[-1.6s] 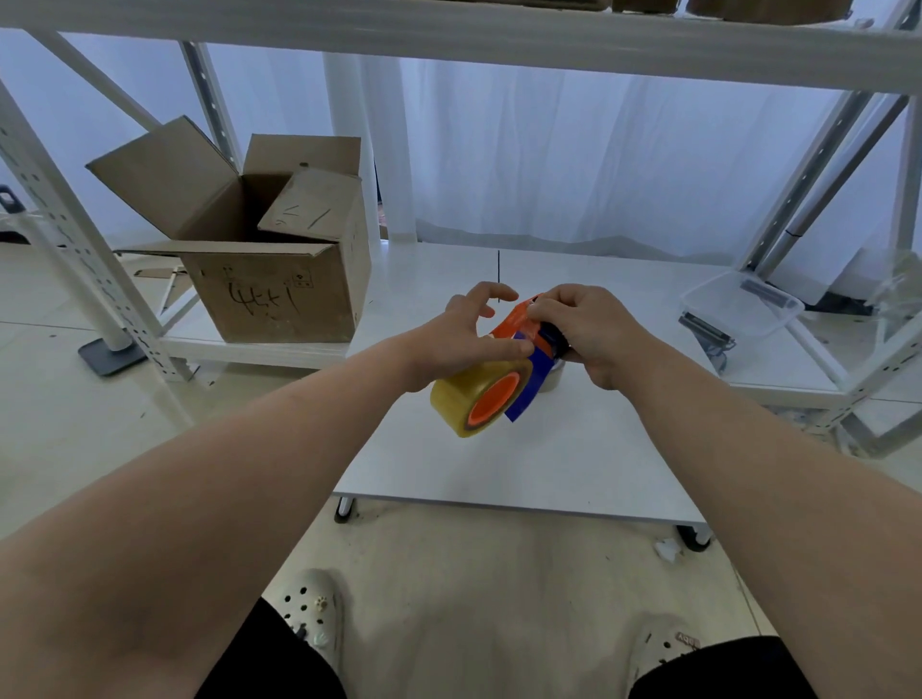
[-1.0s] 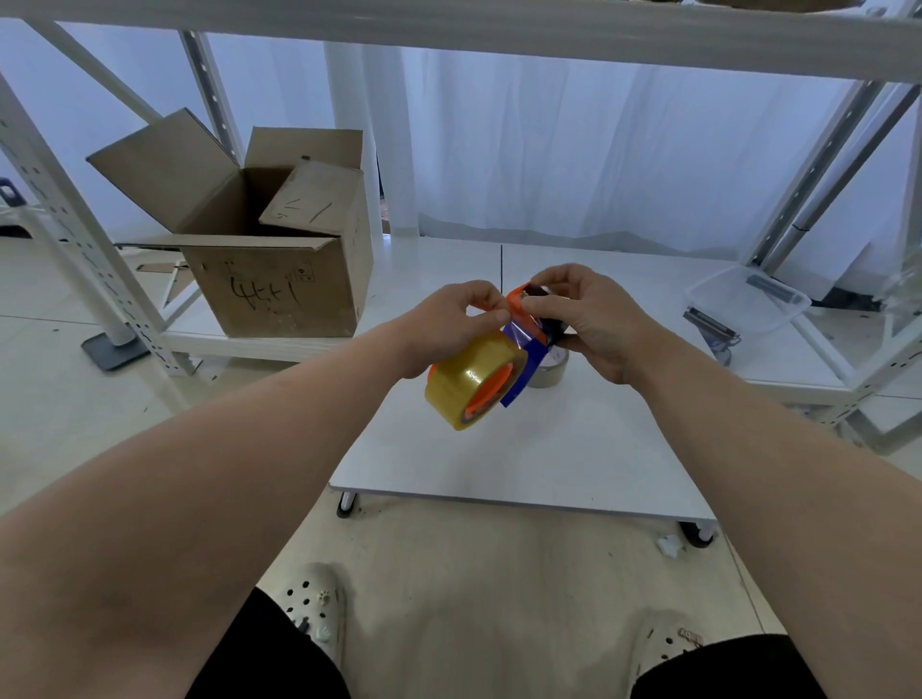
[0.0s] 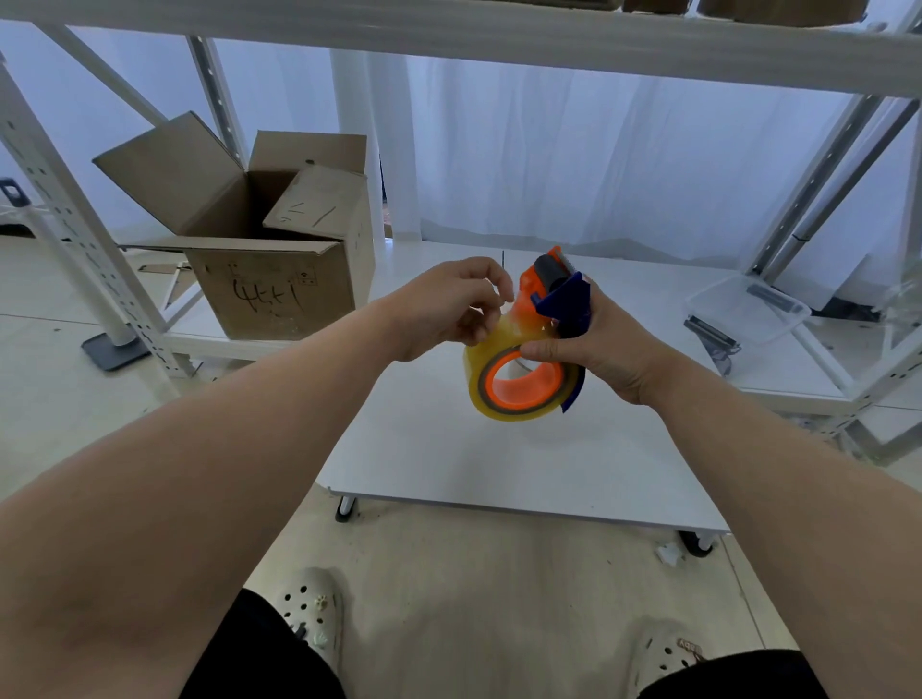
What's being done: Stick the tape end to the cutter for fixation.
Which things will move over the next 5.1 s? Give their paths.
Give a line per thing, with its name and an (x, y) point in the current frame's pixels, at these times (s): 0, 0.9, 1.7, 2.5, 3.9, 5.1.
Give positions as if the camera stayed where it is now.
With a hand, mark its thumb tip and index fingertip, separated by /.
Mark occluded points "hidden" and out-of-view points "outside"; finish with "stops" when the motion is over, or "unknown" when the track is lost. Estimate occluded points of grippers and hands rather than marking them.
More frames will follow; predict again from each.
orange and blue tape dispenser with yellow tape: (529, 346) (529, 357) (518, 393) (511, 384) (490, 405) (501, 402)
left hand: (492, 299)/(510, 302) (513, 295)/(506, 300) (532, 294)/(524, 299) (496, 292)/(494, 302) (497, 330)/(498, 340) (546, 387)/(511, 339)
right hand: (520, 353)/(530, 289) (524, 369)/(540, 306) (509, 397)/(509, 331) (498, 395)/(509, 332) (499, 355)/(512, 348) (527, 347)/(531, 356)

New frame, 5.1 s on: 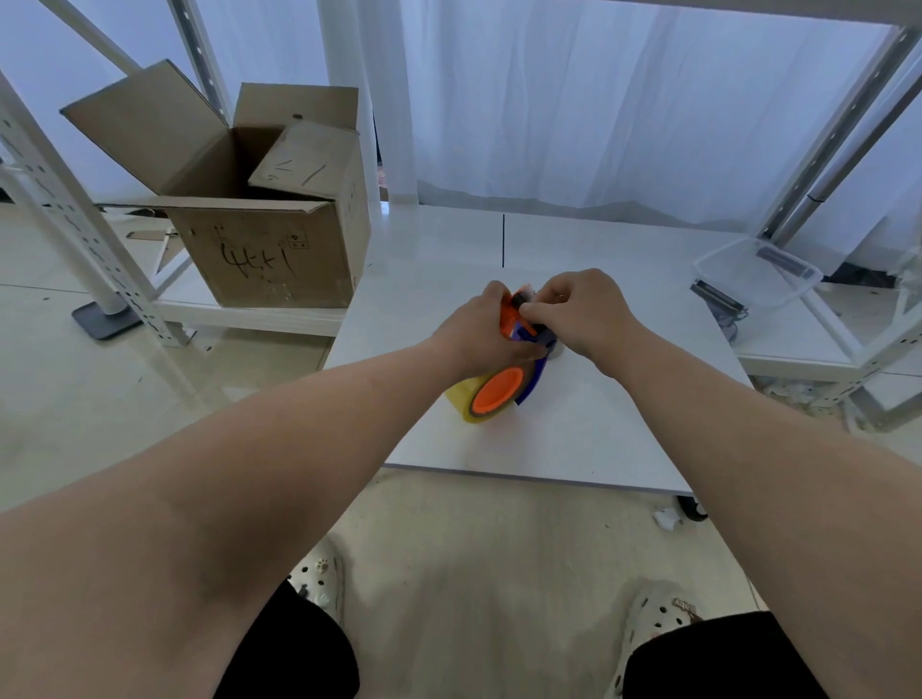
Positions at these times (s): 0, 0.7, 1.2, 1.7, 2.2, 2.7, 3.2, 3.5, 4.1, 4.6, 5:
orange and blue tape dispenser with yellow tape: (500, 368) (509, 377) (509, 383) (523, 383) (523, 385) (522, 386) (490, 375) (485, 375) (483, 379) (494, 377) (493, 373)
left hand: (547, 351)/(511, 302) (550, 350)/(519, 307) (555, 356)/(513, 312) (517, 322)/(519, 319) (520, 307)/(518, 308) (526, 311)/(520, 298) (543, 338)/(507, 300) (541, 348)/(509, 306) (535, 362)/(512, 314) (539, 335)/(509, 283) (522, 284)/(523, 279)
right hand: (527, 309)/(531, 319) (526, 307)/(529, 310) (543, 324)/(542, 330) (542, 320)/(545, 321) (535, 312)/(535, 316) (524, 310)/(540, 319) (520, 292)/(533, 302) (521, 295)/(539, 306) (547, 281)/(549, 291) (534, 259)/(537, 272) (517, 265)/(529, 276)

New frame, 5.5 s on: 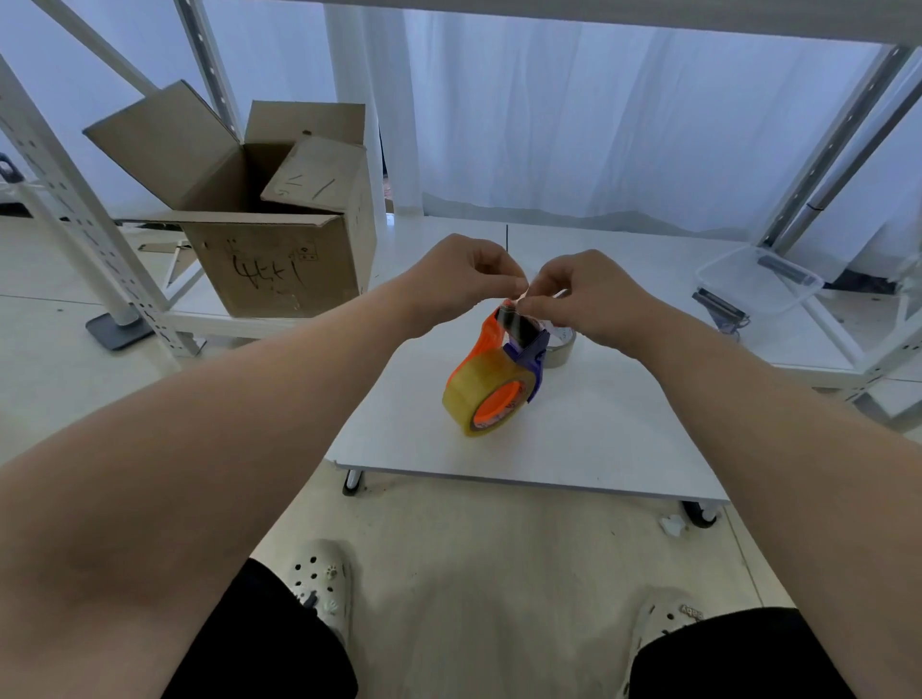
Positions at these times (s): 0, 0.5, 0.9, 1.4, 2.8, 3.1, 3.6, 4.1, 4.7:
orange and blue tape dispenser with yellow tape: (496, 375) (493, 378) (489, 356) (485, 364) (487, 378) (485, 379) (492, 383) stops
left hand: (522, 286)/(523, 287) (553, 353)/(509, 298) (541, 335)/(505, 291) (533, 349)/(504, 300) (549, 345)/(506, 309) (547, 343)/(506, 306) (551, 345)/(511, 304) (549, 364)/(517, 314) (545, 351)/(510, 305)
right hand: (516, 303)/(529, 306) (536, 287)/(545, 291) (560, 274)/(564, 280) (560, 271)/(557, 279) (579, 254)/(565, 256) (576, 247)/(565, 253) (585, 246)/(570, 247) (573, 235)/(561, 241) (587, 236)/(578, 244)

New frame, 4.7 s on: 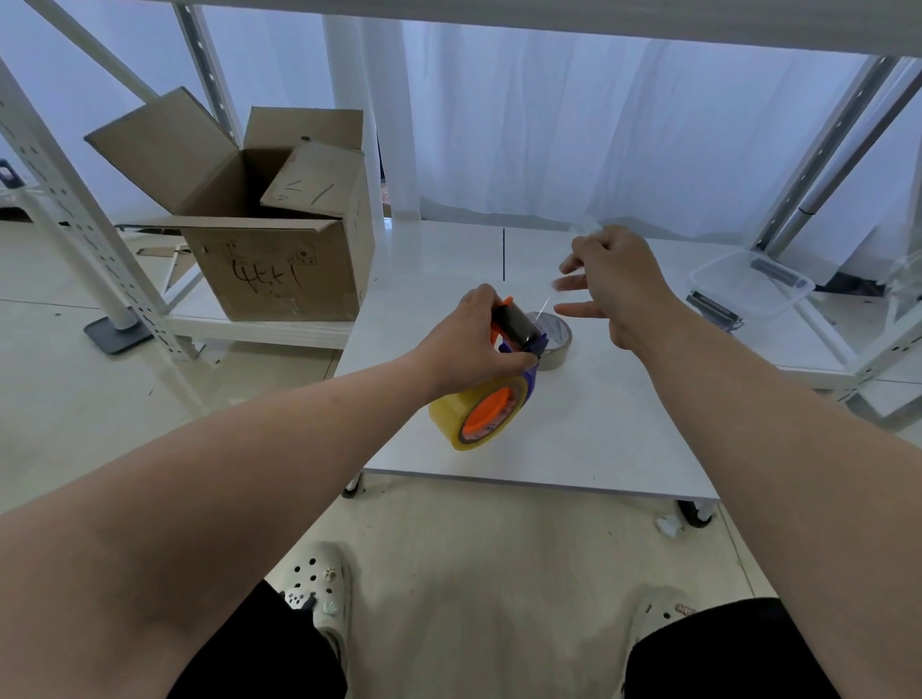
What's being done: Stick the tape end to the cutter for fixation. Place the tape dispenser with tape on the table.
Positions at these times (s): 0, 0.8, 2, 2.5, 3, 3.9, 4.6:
orange and blue tape dispenser with yellow tape: (490, 385) (490, 374) (497, 378) (492, 381) (486, 382) (472, 373) (531, 351)
left hand: (541, 354)/(507, 308) (525, 353)/(507, 302) (467, 373)/(462, 321) (455, 376)/(469, 315) (443, 375)/(468, 335) (434, 371)/(453, 335) (501, 290)/(472, 272)
right hand: (582, 241)/(572, 248) (577, 259)/(578, 264) (519, 319)/(519, 327) (496, 345)/(500, 344) (481, 344)/(493, 333) (480, 398)/(465, 331) (543, 329)/(545, 312)

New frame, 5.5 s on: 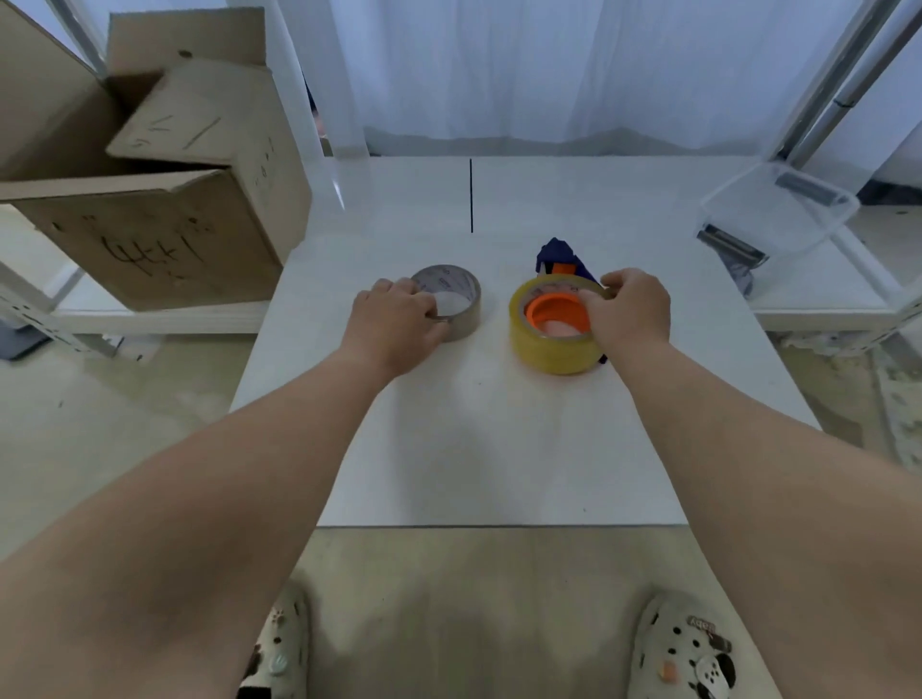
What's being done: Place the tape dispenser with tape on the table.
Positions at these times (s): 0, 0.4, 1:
left hand: (444, 316)/(430, 308) (459, 307)/(443, 300) (467, 305)/(452, 298)
right hand: (587, 287)/(605, 273) (576, 294)/(595, 281) (578, 303)/(583, 286)

